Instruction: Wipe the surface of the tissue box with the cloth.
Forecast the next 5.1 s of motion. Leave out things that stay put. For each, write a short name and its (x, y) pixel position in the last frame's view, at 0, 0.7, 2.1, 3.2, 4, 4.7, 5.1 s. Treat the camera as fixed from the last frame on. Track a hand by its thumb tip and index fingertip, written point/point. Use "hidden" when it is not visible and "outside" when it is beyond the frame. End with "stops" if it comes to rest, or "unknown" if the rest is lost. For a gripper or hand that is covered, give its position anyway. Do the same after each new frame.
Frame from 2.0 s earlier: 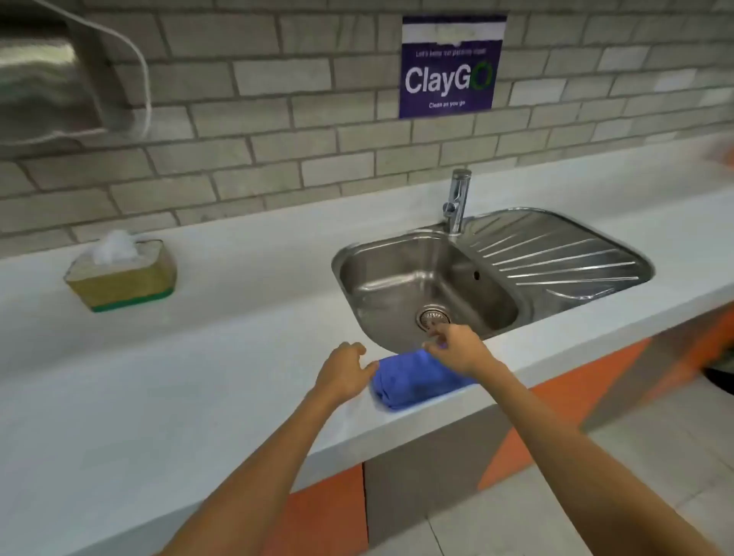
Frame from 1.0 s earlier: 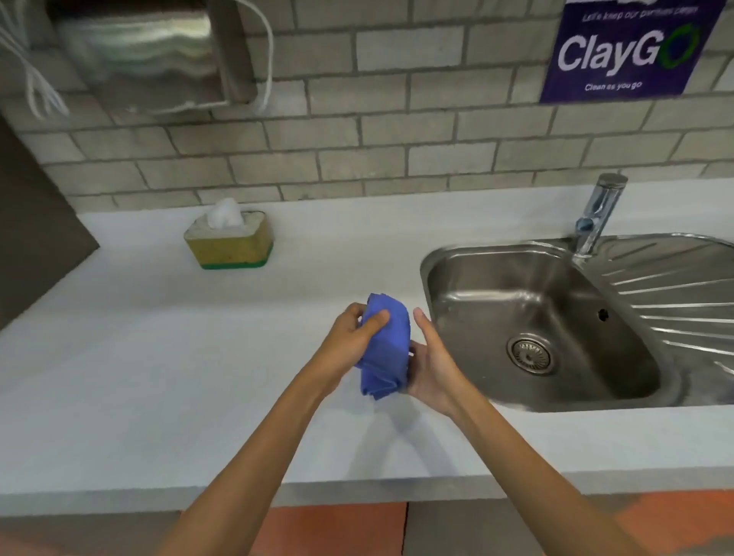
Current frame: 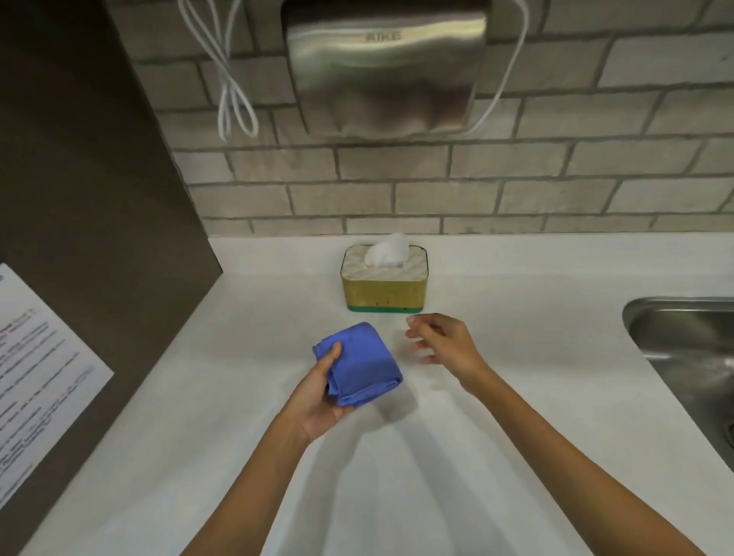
blue cloth: (360, 363) (329, 270) (325, 350) (387, 352) (380, 335) (358, 329) (396, 350)
yellow-green tissue box: (385, 279) (384, 275) (394, 367) (403, 352) (402, 346) (394, 344) (392, 342)
left hand: (341, 345)/(362, 351) (332, 263)/(332, 275) (335, 319)/(329, 345) (404, 368)/(381, 330) (408, 355)/(387, 320) (364, 349)/(360, 318) (391, 367)/(399, 337)
right hand: (409, 319)/(405, 322) (422, 269)/(420, 270) (446, 333)/(447, 319) (434, 395)/(439, 326) (431, 391)/(437, 325) stops

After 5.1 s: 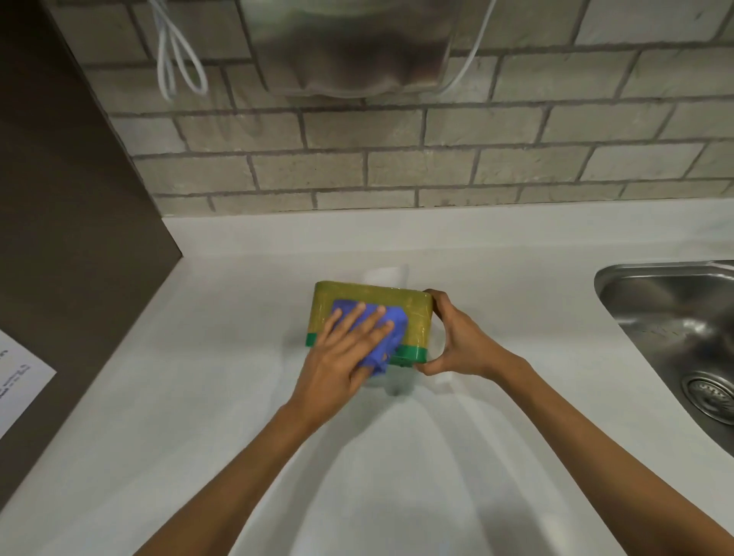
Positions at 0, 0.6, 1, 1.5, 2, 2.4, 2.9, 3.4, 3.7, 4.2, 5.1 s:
blue cloth: (376, 330) (382, 342) (364, 334) (326, 298) (333, 329) (330, 347) (316, 330) (288, 343) (325, 346) (309, 309) (309, 315)
yellow-green tissue box: (370, 322) (371, 324) (369, 327) (372, 330) (357, 316) (357, 321) (366, 322) (376, 329) (377, 329) (379, 326) (381, 333)
left hand: (371, 348)/(378, 317) (391, 376)/(404, 335) (378, 363)/(386, 320) (338, 306)/(311, 281) (353, 324)/(312, 320) (355, 335)/(316, 336) (330, 333)/(318, 324) (294, 335)/(286, 337) (350, 341)/(314, 337) (331, 307)/(319, 309) (322, 297)/(318, 318)
right hand: (411, 367)/(415, 299) (415, 371)/(418, 302) (413, 374)/(416, 304) (402, 375)/(407, 302) (380, 377)/(384, 322) (375, 401)/(370, 340) (363, 384)/(363, 341) (418, 278)/(423, 272) (417, 294)/(411, 298) (425, 337)/(426, 324) (431, 309)/(447, 294)

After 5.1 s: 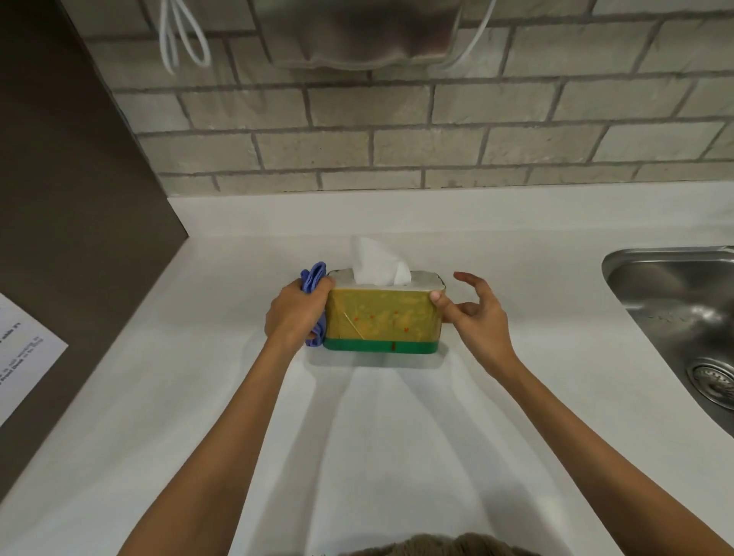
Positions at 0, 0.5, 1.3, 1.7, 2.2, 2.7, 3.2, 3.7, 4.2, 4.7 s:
blue cloth: (313, 293) (315, 282) (349, 282) (344, 276) (347, 264) (356, 278) (377, 288) (394, 287) (404, 289) (406, 284)
yellow-green tissue box: (384, 312) (382, 292) (382, 289) (382, 290) (384, 293) (385, 294) (376, 294) stops
left hand: (326, 275)/(322, 296) (336, 253)/(322, 272) (370, 307)/(359, 269) (352, 296)/(345, 268) (369, 278)/(353, 248) (366, 297)/(368, 276) (388, 305)/(389, 281) (408, 309)/(410, 279) (416, 311)/(420, 285) (436, 308)/(427, 278)
right hand: (435, 288)/(451, 274) (411, 318)/(437, 260) (411, 327)/(420, 259) (414, 328)/(421, 261) (410, 329)/(420, 261) (415, 332)/(421, 265) (414, 333)/(422, 264) (413, 336)/(420, 268) (410, 334)/(418, 268) (409, 330)/(417, 266)

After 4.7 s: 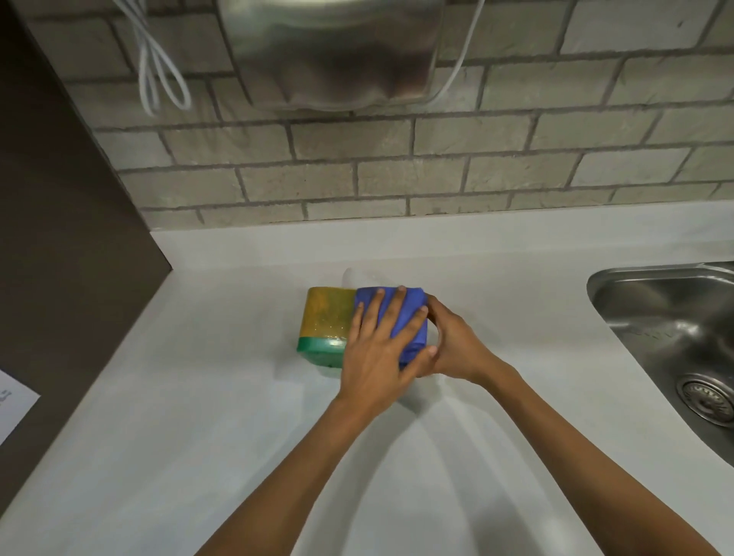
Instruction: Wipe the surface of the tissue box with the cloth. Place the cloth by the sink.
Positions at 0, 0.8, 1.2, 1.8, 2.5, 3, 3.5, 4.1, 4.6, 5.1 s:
blue cloth: (393, 319) (369, 320) (310, 330) (327, 344) (306, 326) (289, 351) (282, 322) (317, 388) (351, 396) (558, 446)
yellow-green tissue box: (358, 327) (357, 326) (358, 331) (360, 327) (363, 316) (339, 325) (350, 314) stops
left hand: (425, 343)/(415, 312) (389, 341)/(379, 310) (312, 326)/(280, 315) (352, 333)/(326, 334) (311, 322)/(319, 325) (332, 336)/(286, 347) (306, 311)/(298, 316) (265, 382)/(313, 367) (381, 427)/(361, 390) (629, 473)/(629, 467)
right hand: (399, 366)/(404, 299) (396, 371)/(405, 300) (374, 386)/(390, 324) (377, 393)/(376, 341) (396, 332)/(406, 312) (352, 385)/(355, 360) (405, 306)/(418, 294) (301, 386)/(313, 375) (378, 402)/(375, 415) outside

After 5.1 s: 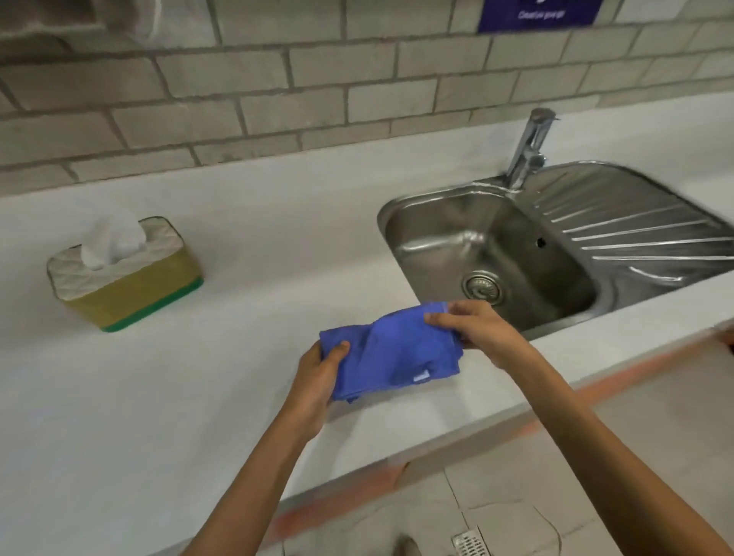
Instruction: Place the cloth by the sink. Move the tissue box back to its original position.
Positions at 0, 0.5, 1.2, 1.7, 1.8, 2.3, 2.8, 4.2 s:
blue cloth: (391, 352) (488, 370) (507, 365) (507, 365) (507, 365) hidden hidden hidden
yellow-green tissue box: (126, 275) (126, 275) (126, 275) (126, 275) (126, 275) (139, 271) (150, 236) (148, 219)
left hand: (345, 345)/(355, 342) (476, 367)/(465, 361) (351, 321)/(353, 324) (89, 315)/(108, 315) (67, 310)/(82, 313) (73, 282)/(75, 292) (83, 232)/(90, 240) (83, 211)/(72, 223)
right hand: (426, 318)/(428, 323) (547, 341)/(552, 322) (417, 296)/(413, 285) (210, 266)/(215, 261) (191, 266)/(198, 260) (168, 250)/(197, 237) (178, 227)/(189, 223) (172, 215)/(204, 203)

